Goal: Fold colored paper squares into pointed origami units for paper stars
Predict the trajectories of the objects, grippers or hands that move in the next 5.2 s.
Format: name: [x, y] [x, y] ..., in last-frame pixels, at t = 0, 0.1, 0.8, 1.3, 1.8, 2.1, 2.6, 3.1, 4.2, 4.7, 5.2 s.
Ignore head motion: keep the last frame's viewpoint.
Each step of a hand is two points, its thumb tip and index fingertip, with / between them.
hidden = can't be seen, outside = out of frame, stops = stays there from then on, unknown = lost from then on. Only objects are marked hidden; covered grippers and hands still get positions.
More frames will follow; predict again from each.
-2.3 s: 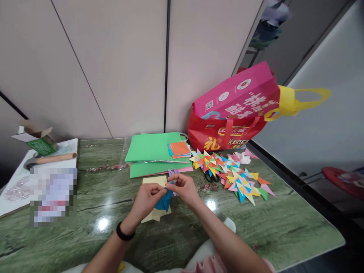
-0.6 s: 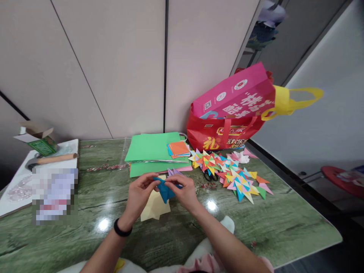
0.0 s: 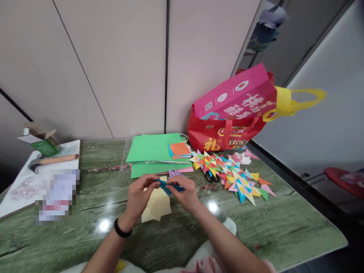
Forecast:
blue origami paper: [168, 187] [168, 187] [169, 188] [168, 190] [168, 189] [167, 192] [166, 208] [164, 195] [160, 194] [159, 190] [160, 189]
left hand: [159, 182]/[159, 180] [158, 182]/[159, 182] [155, 182]/[159, 183] [162, 183]/[161, 177] [163, 183]/[162, 182] [164, 185]/[162, 184] [164, 188]/[161, 177] [165, 186]/[163, 190] [165, 189]/[163, 188] [167, 189]/[165, 187] [168, 191]/[165, 189]
right hand: [167, 185]/[166, 185] [167, 185]/[165, 185] [167, 185]/[167, 185] [168, 184]/[167, 185] [167, 185]/[168, 187] [166, 186]/[170, 182] [164, 196]/[165, 188] [166, 189]/[166, 185] [166, 192]/[165, 190] stops

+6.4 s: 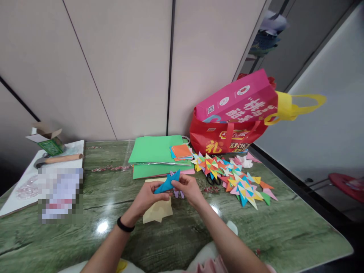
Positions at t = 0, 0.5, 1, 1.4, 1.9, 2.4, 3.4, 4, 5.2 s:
blue origami paper: [168, 183] [168, 184] [168, 181] [171, 183] [174, 188] [174, 190] [170, 187] [164, 181] [166, 179]
left hand: [173, 198]/[172, 187] [173, 194]/[172, 192] [172, 190]/[170, 190] [175, 192]/[172, 195] [182, 199]/[178, 201] [182, 206]/[182, 201] [176, 195]/[176, 196] [172, 190]/[172, 191] [170, 188]/[170, 190]
right hand: [172, 182]/[175, 184] [170, 184]/[174, 185] [169, 189]/[170, 182] [168, 189]/[171, 188] [171, 181]/[180, 190] [172, 179]/[178, 189] [171, 180]/[173, 186] [169, 183]/[172, 188] [169, 187]/[169, 184]

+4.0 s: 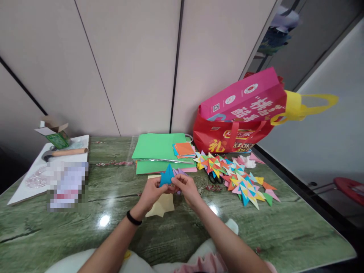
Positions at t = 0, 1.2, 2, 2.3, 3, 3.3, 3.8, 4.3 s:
left hand: [174, 186]/[174, 186] [173, 184]/[172, 185] [172, 184]/[173, 184] [172, 183]/[172, 183] [166, 173]/[171, 180] [168, 176]/[172, 180] [172, 181]/[171, 179] [165, 175]/[166, 182]

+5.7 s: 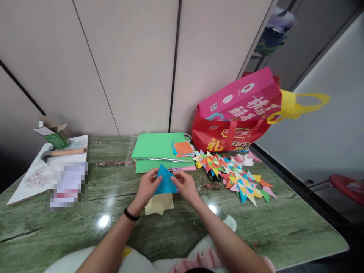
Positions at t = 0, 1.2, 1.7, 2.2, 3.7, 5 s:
left hand: [166, 176]/[165, 170] [163, 175]/[162, 171] [165, 177]/[164, 171] [169, 179]/[170, 174] [169, 177]/[167, 179] [167, 176]/[166, 176]
right hand: [171, 177]/[172, 177] [175, 183]/[165, 177] [178, 183]/[169, 180] [173, 180]/[172, 175] [172, 176]/[169, 171] [171, 180]/[169, 171]

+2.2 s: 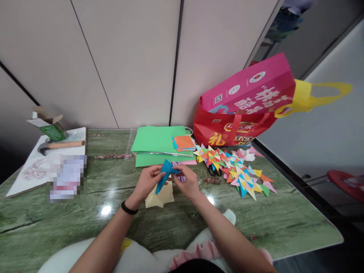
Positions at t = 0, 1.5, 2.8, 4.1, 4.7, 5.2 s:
blue origami paper: [165, 174] [163, 173] [164, 176] [168, 182] [168, 185] [169, 178]
left hand: [169, 173]/[170, 168] [169, 172]/[168, 173] [167, 170]/[166, 170] [166, 174]/[169, 169] [166, 177]/[168, 177] [168, 174]/[167, 173]
right hand: [174, 174]/[172, 169] [172, 171]/[169, 165] [171, 175]/[170, 166] [172, 171]/[172, 173] [171, 173]/[171, 177] [170, 176]/[171, 170]

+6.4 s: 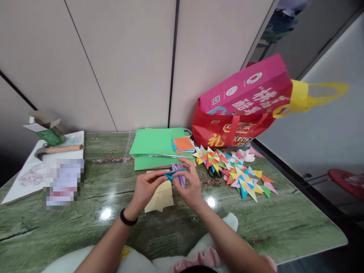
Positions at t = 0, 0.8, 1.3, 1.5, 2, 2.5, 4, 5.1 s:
left hand: [168, 177]/[170, 173] [167, 177]/[168, 173] [166, 176]/[166, 174] [168, 178]/[168, 173] [168, 178]/[168, 175] [166, 178]/[166, 178] [167, 175]/[167, 177] [171, 176]/[167, 184]
right hand: [175, 178]/[172, 177] [171, 180]/[169, 181] [169, 180]/[170, 183] [170, 180]/[169, 182] [169, 180]/[169, 183] [165, 182]/[168, 186] [174, 173]/[175, 172] [173, 174]/[173, 174]

